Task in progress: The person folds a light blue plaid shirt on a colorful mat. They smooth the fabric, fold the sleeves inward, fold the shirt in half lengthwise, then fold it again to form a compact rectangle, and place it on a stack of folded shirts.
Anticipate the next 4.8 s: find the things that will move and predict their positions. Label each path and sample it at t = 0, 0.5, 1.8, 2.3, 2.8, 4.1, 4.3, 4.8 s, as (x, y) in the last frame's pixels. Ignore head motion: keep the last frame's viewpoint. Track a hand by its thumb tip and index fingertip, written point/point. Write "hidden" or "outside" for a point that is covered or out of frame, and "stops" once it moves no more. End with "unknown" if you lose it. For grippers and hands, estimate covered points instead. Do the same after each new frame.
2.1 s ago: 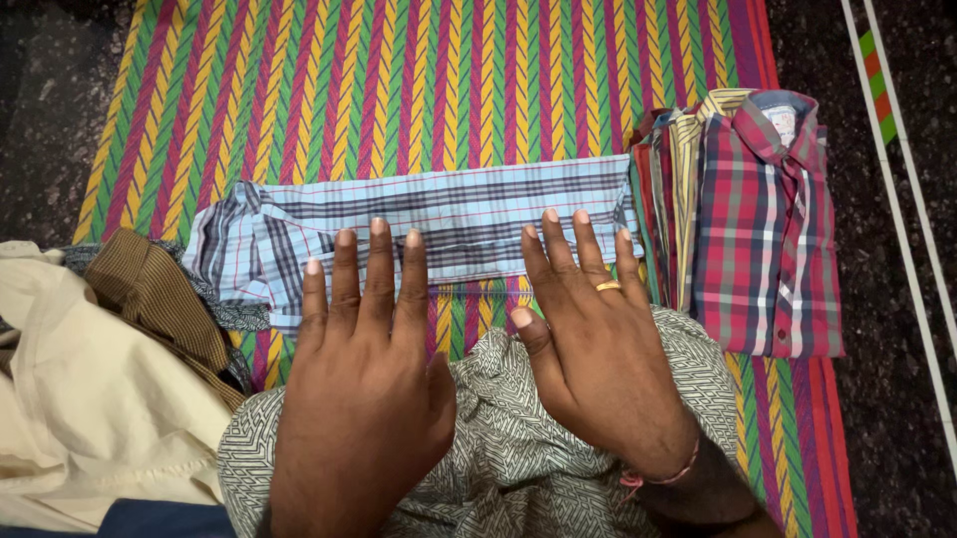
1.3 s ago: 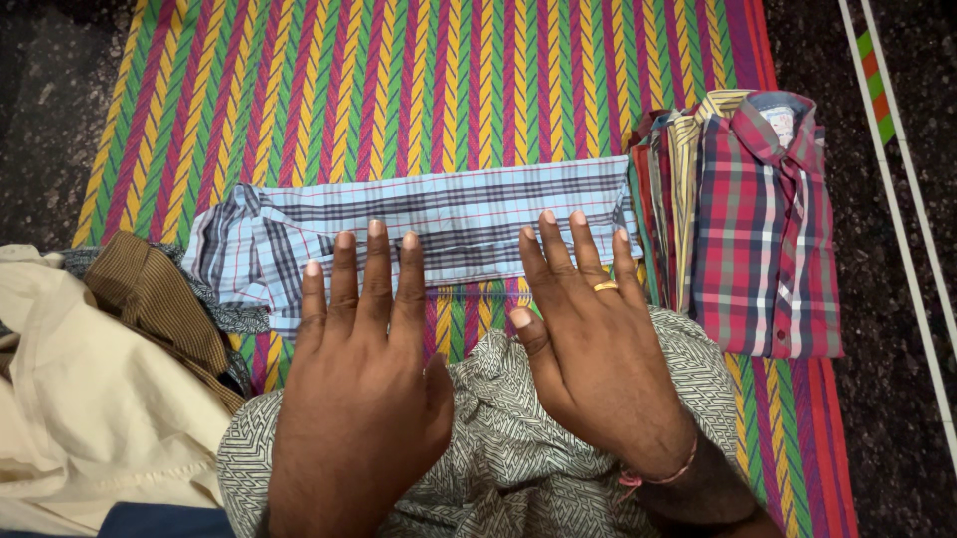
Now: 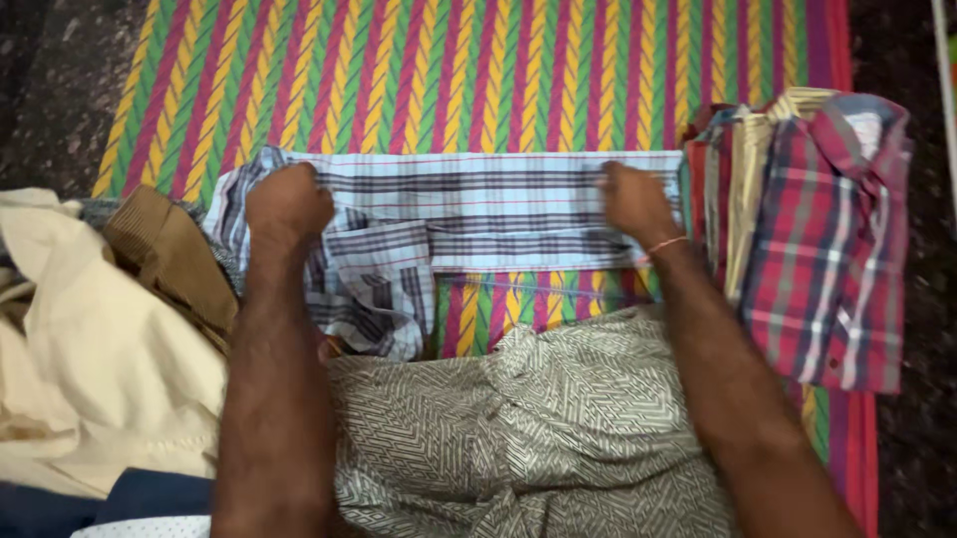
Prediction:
left hand: (324, 191)/(312, 186) (271, 161)/(262, 184) (281, 146)/(266, 141) (476, 212)/(459, 175) (427, 187)/(415, 154) (394, 175)/(356, 147) (381, 166)/(328, 145) (458, 185)/(437, 149)
right hand: (602, 185)/(604, 168) (655, 166)/(648, 152) (621, 153)/(612, 136) (479, 214)/(477, 176) (564, 186)/(591, 157) (574, 179)/(609, 153) (606, 169)/(642, 148) (497, 200)/(504, 163)

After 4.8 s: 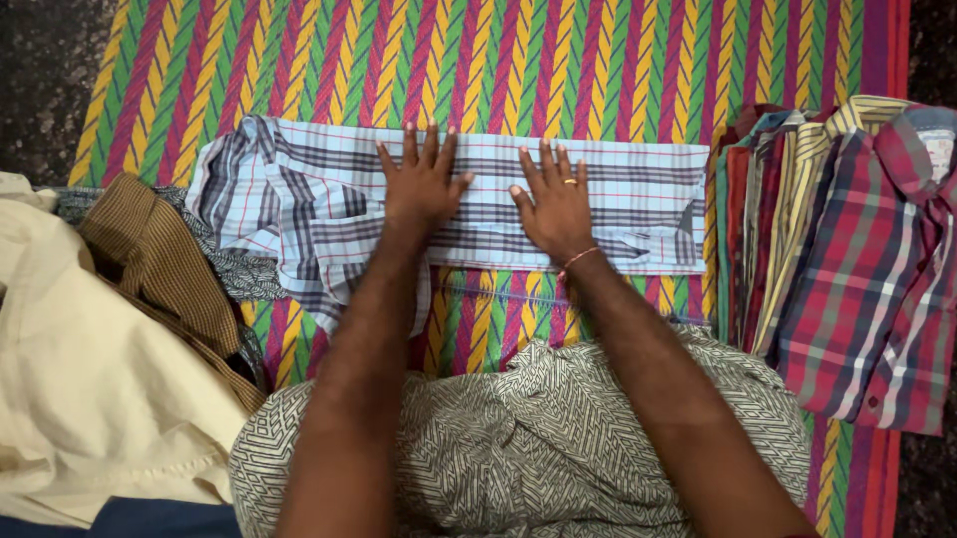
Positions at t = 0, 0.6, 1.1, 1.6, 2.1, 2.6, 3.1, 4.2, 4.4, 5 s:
light blue plaid shirt: (461, 203) (450, 193) (446, 208) (452, 230) (404, 293) (441, 241) (435, 252) (442, 224) (444, 226) (454, 209)
left hand: (470, 169)/(448, 126) (381, 139)/(315, 116) (356, 212)/(309, 218) (292, 270)/(272, 278) (286, 263)/(305, 248) (300, 268)/(325, 246) (324, 225)/(317, 248) (296, 197)/(284, 180) (297, 185)/(284, 180) (300, 180)/(276, 169)
right hand: (513, 189)/(524, 147) (637, 154)/(675, 132) (538, 189)/(556, 168) (382, 256)/(390, 240) (540, 537)/(531, 515) (593, 269)/(564, 273) (584, 310)/(589, 300) (715, 191)/(724, 180) (749, 185)/(760, 185) (676, 217)/(708, 214)

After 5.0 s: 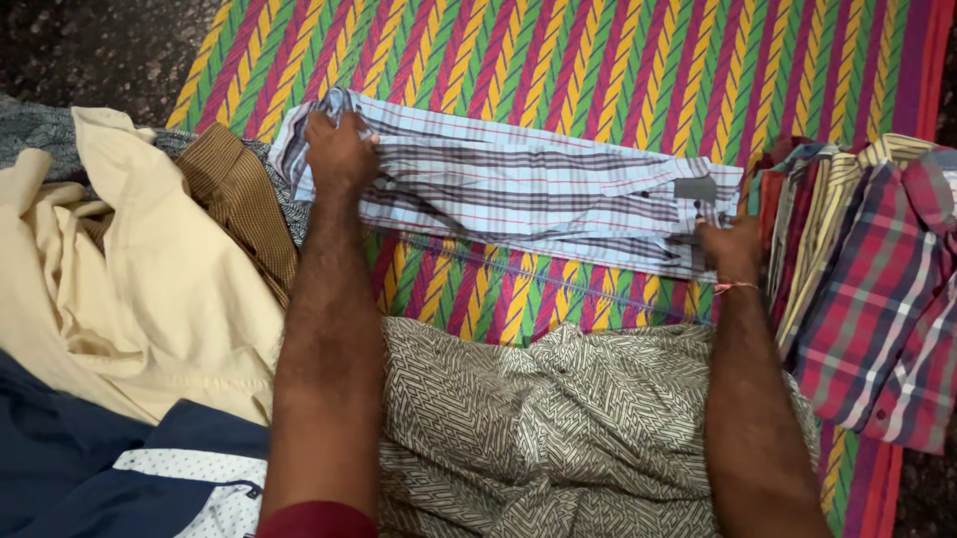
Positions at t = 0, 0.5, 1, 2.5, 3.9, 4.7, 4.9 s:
light blue plaid shirt: (505, 185) (510, 188) (505, 189) (510, 186) (520, 173) (526, 171) (530, 173)
left hand: (377, 138)/(359, 126) (362, 165)/(344, 187) (397, 164)/(380, 183) (449, 152)/(448, 145) (562, 202)/(542, 151) (530, 179)/(491, 125) (518, 154)/(497, 113)
right hand: (702, 220)/(731, 220) (704, 222)/(713, 228) (729, 218)/(732, 214) (526, 216)/(520, 188) (563, 192)/(578, 151) (605, 177)/(637, 149) (603, 172)/(631, 141)

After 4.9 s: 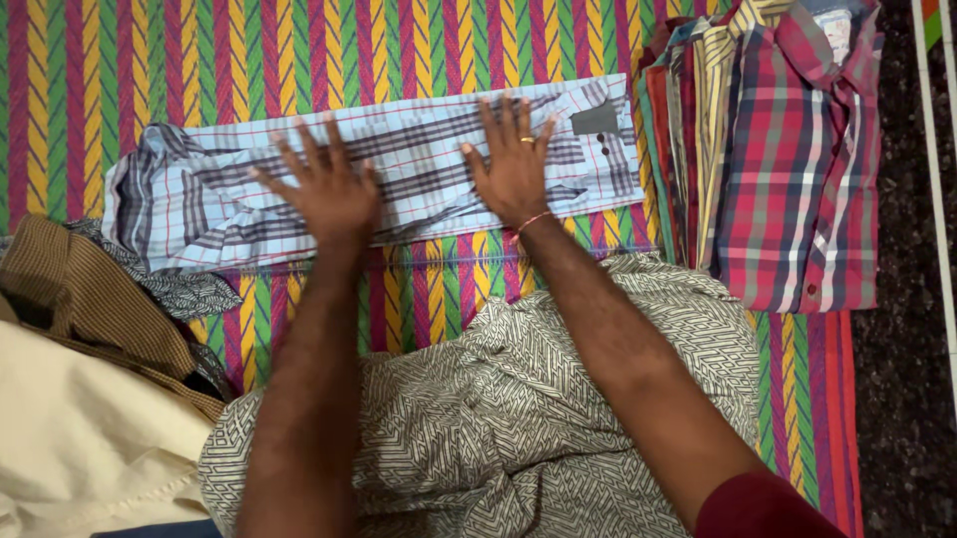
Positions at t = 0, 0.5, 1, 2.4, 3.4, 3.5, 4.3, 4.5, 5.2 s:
light blue plaid shirt: (389, 173) (384, 176) (388, 174) (380, 182) (371, 188) stops
left hand: (367, 157)/(326, 119) (421, 184)/(395, 135) (393, 159)/(337, 121) (429, 194)/(400, 145) (325, 187)/(277, 153) (306, 186)/(262, 154) (190, 173)/(176, 174) (180, 174)/(169, 172) (351, 157)/(295, 114)
right hand: (466, 147)/(485, 101) (454, 160)/(471, 116) (460, 150)/(488, 106) (467, 162)/(489, 122) (508, 139)/(543, 107) (523, 131)/(549, 104) (582, 98)/(609, 92) (594, 80)/(618, 83) (450, 142)/(464, 93)

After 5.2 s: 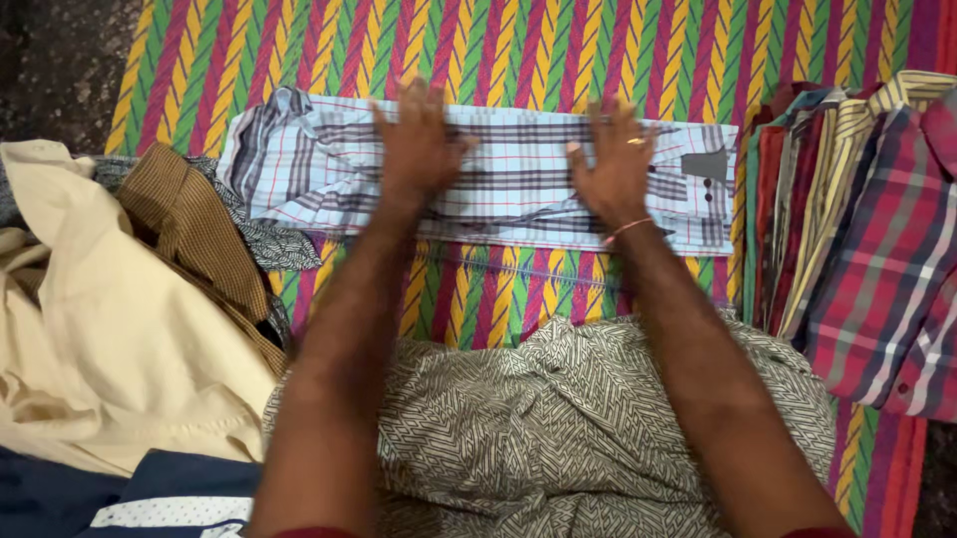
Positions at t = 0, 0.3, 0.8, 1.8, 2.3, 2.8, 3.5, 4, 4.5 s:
light blue plaid shirt: (478, 173) (473, 172) (467, 169) (479, 179) (483, 204) (485, 210) stops
left hand: (474, 139)/(432, 87) (471, 167)/(438, 115) (366, 114)/(315, 78) (312, 208)/(281, 201) (272, 182)/(249, 190) (287, 135)/(275, 143) (276, 142)/(276, 147) (300, 144)/(289, 158) (293, 157)/(278, 161)
right hand: (570, 145)/(597, 101) (554, 161)/(575, 121) (549, 159)/(581, 116) (488, 239)/(469, 203) (492, 281)/(465, 244) (493, 284)/(466, 259) (485, 277)/(471, 258) stops

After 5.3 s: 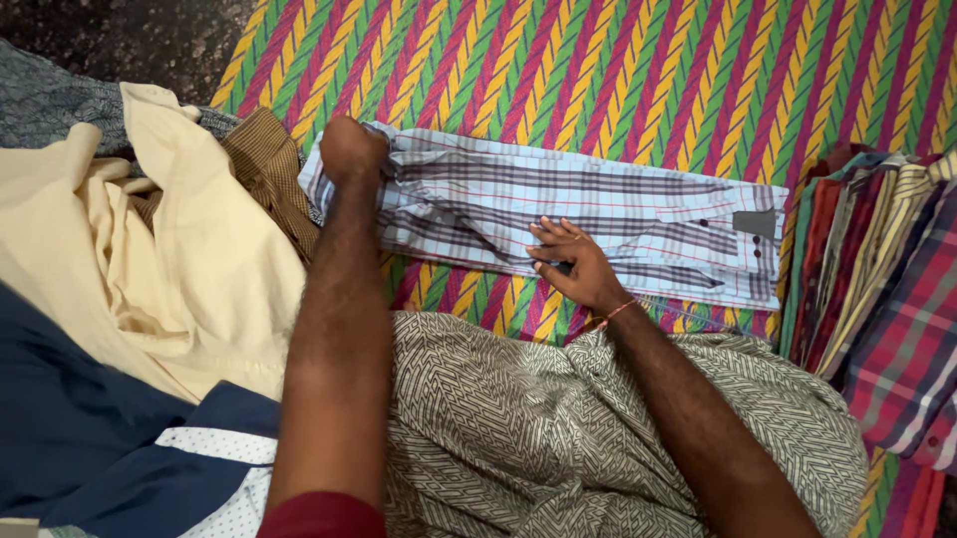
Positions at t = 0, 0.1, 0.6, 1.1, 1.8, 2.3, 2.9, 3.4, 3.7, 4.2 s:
left hand: (371, 138)/(360, 138) (373, 137)/(361, 137) (354, 106)/(352, 121) (351, 115)/(346, 123) (356, 104)/(342, 125) (362, 117)/(358, 130) (369, 108)/(356, 120) (366, 122)/(353, 125) (374, 107)/(352, 83) (516, 211)/(502, 146)
right hand: (539, 270)/(528, 253) (538, 269)/(528, 251) (540, 269)/(530, 252) (539, 269)/(529, 250) (539, 269)/(528, 251) (539, 269)/(528, 252) (536, 267)/(525, 250) (536, 269)/(527, 253) (534, 266)/(528, 250) (619, 202)/(650, 172)

